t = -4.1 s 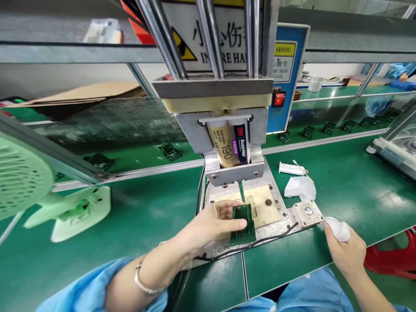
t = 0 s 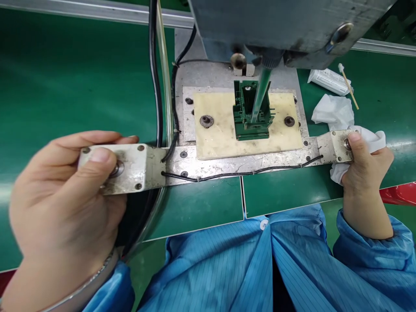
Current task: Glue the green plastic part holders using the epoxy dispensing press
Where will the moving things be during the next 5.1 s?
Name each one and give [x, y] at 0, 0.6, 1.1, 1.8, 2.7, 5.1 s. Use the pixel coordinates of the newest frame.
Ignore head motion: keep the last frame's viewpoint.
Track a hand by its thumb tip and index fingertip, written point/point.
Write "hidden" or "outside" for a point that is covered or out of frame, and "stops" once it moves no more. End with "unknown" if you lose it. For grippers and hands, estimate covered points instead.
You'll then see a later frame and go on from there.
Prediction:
green plastic part holder: [252, 111] [252, 111] [252, 111] [246, 166] hidden outside
white wiping cloth: [363, 147] [360, 149] [355, 149] [357, 151] outside hidden
left hand: [116, 156]/[109, 138] [129, 149]/[115, 133] [207, 154]/[159, 78] [280, 151]/[256, 154] unknown
right hand: [349, 133]/[351, 131] [350, 131]/[350, 130] [343, 134]/[344, 133] [344, 138]/[347, 137] [329, 289]/[324, 302] unknown

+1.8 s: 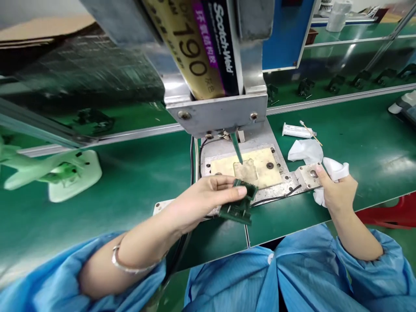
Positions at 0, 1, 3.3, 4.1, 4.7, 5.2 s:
green plastic part holder: [238, 202] [241, 294] [135, 104] hidden hidden hidden
green plastic part holder: hidden hidden [148, 165] [240, 191] [243, 169] [243, 169]
white wiping cloth: [332, 176] [319, 301] hidden [339, 188] [337, 185] [323, 180]
left hand: [252, 191]/[246, 193] outside/[238, 267] [155, 167]/[148, 175] [248, 189]/[236, 174] [215, 178]/[198, 149] [172, 200]/[174, 195]
right hand: [316, 169]/[324, 166] [299, 285]/[297, 297] unknown

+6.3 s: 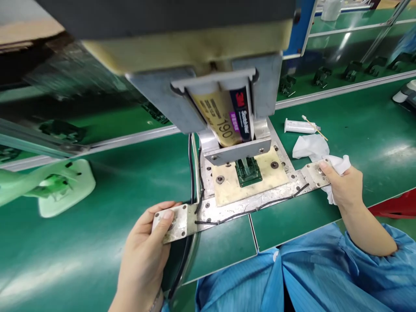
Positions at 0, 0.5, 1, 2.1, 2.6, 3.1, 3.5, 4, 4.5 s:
green plastic part holder: [248, 171] [248, 171] [248, 171] [248, 171] [248, 171] [248, 171] [246, 175] [259, 240] [278, 290]
white wiping cloth: [337, 171] [340, 169] [339, 169] [341, 168] [339, 167] [339, 168] [336, 170] [311, 242] hidden
left hand: [177, 210]/[171, 205] [183, 207]/[172, 206] [181, 206]/[173, 204] [179, 209]/[175, 205] [180, 206]/[180, 202] [224, 197]/[200, 162] [255, 177]/[245, 162] [280, 269]/[270, 215] outside/[260, 284]
right hand: [318, 162]/[321, 161] [321, 160]/[325, 157] [321, 160]/[324, 158] [323, 160]/[328, 158] [325, 159]/[330, 156] [322, 160]/[325, 157] [318, 161]/[321, 160] [293, 270]/[307, 245] unknown

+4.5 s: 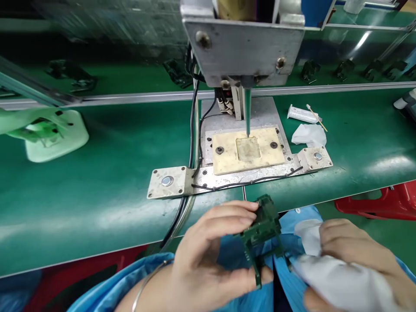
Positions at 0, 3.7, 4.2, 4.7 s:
green plastic part holder: [263, 234] [132, 77] [140, 78] [140, 78]
green plastic part holder: hidden [71, 70] [82, 68] [143, 132]
left hand: [265, 266]/[251, 222] [125, 65]/[100, 54] [83, 62]/[72, 62] [147, 136]/[140, 144]

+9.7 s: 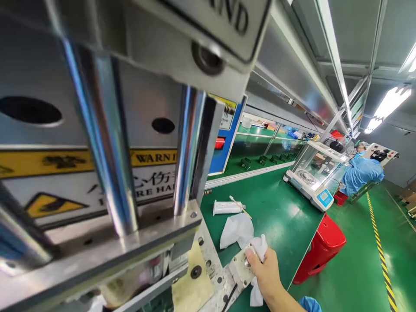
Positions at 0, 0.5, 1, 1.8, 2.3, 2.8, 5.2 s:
white wiping cloth: [259, 260] [264, 258] [265, 256] [265, 254] outside outside hidden
right hand: [246, 250]/[244, 256] [251, 251]/[253, 246] [251, 251]/[254, 245] [253, 251]/[256, 242] outside outside unknown

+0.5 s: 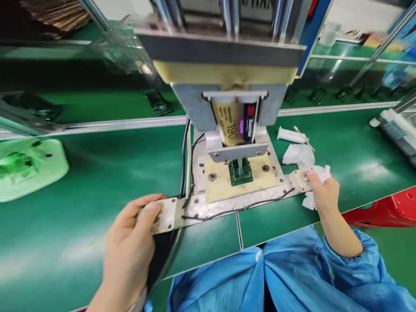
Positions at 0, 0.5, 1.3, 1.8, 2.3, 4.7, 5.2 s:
green plastic part holder: [240, 172] [240, 172] [235, 194] [245, 256] [247, 275] [127, 103] [127, 103]
green plastic part holder: hidden hidden hidden hidden hidden [95, 114] [134, 171]
white wiping cloth: [317, 180] [319, 179] [320, 178] [273, 263] [331, 271] hidden [319, 194]
left hand: [160, 203]/[159, 199] [190, 192]/[174, 169] [251, 185]/[245, 185] [263, 279]/[272, 230] outside/[240, 250] [104, 106]/[101, 116] [136, 179]/[133, 174]
right hand: [306, 170]/[307, 170] [307, 170]/[308, 169] [309, 170]/[311, 167] [271, 258]/[283, 271] [308, 266]/[313, 266] unknown

